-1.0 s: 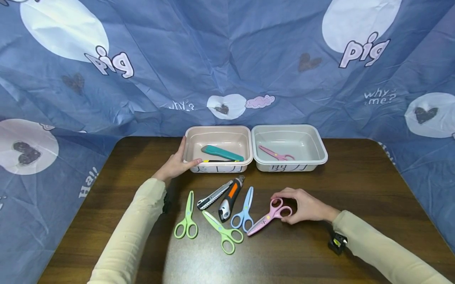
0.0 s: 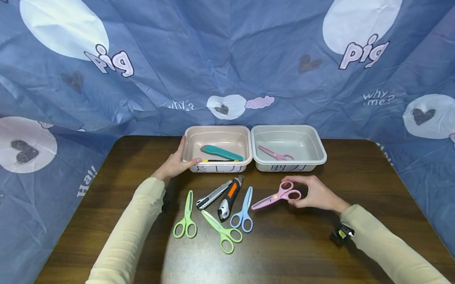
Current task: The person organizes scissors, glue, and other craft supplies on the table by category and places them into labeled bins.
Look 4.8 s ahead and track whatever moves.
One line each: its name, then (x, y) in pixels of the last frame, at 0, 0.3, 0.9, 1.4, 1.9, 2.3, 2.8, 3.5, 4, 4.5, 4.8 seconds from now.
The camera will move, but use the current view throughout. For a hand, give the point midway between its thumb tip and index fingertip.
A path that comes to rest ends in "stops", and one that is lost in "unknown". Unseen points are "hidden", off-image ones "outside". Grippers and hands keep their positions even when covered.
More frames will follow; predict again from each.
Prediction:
pink craft scissors: (277, 196) (282, 189) (288, 173) (293, 161) (294, 152) (295, 150) (297, 153) (297, 158) stops
right hand: (280, 189) (285, 183) (292, 168) (296, 156) (299, 149) (296, 148) (295, 148) (291, 147) (285, 152) (278, 160) (274, 165)

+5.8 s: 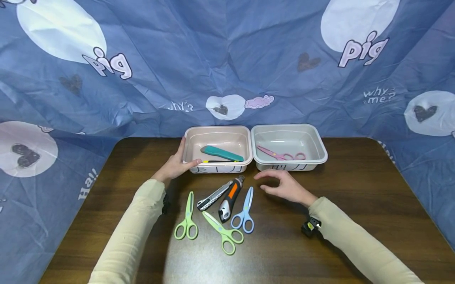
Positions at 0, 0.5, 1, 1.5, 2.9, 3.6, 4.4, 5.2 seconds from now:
blue craft scissors: (245, 213) (245, 213) (245, 213) (245, 212) (251, 209) (258, 199) (268, 181) (281, 161)
right hand: (254, 181) (246, 193) (246, 196) (249, 198) (256, 199) (264, 192) (274, 176) (287, 157)

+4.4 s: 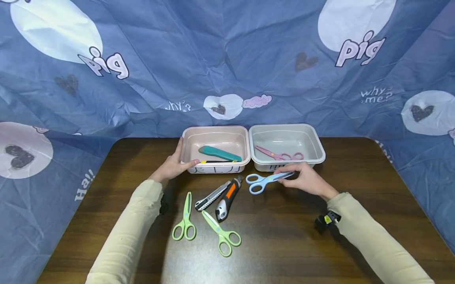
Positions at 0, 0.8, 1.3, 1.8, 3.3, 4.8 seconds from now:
blue craft scissors: (266, 181) (279, 161) (280, 155) (278, 151) (273, 157) (273, 157)
right hand: (272, 176) (285, 157) (283, 153) (281, 150) (274, 155) (247, 176)

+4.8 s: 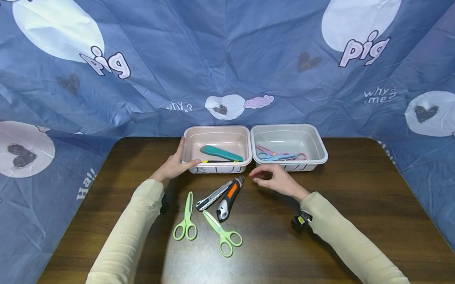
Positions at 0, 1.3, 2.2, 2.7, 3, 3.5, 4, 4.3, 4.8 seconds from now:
right hand: (248, 176) (232, 185) (238, 191) (239, 194) (240, 195) (241, 194) (241, 194) (242, 192) (243, 190)

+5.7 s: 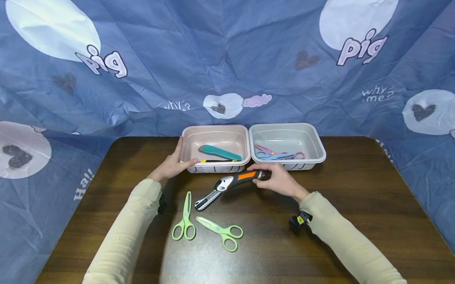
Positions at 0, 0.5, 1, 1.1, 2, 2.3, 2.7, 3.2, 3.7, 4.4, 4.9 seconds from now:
black and orange utility knife: (240, 178) (241, 168) (236, 162) (234, 161) (223, 154) (223, 156) hidden hidden hidden hidden hidden
right hand: (247, 174) (246, 165) (242, 158) (241, 158) (228, 152) (225, 154) (224, 154) (230, 153) (231, 161) (228, 178) (226, 197)

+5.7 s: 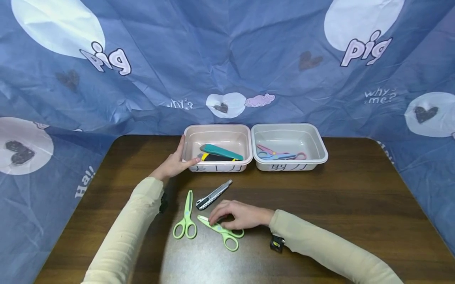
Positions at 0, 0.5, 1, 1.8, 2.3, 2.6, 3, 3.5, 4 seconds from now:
light green craft scissors: (222, 230) (222, 231) (221, 232) (220, 231) (220, 222) (221, 217) (227, 211) (237, 203) (248, 190)
right hand: (214, 221) (215, 215) (218, 213) (221, 221) (224, 211) (227, 207) (233, 202) (242, 194) (254, 184)

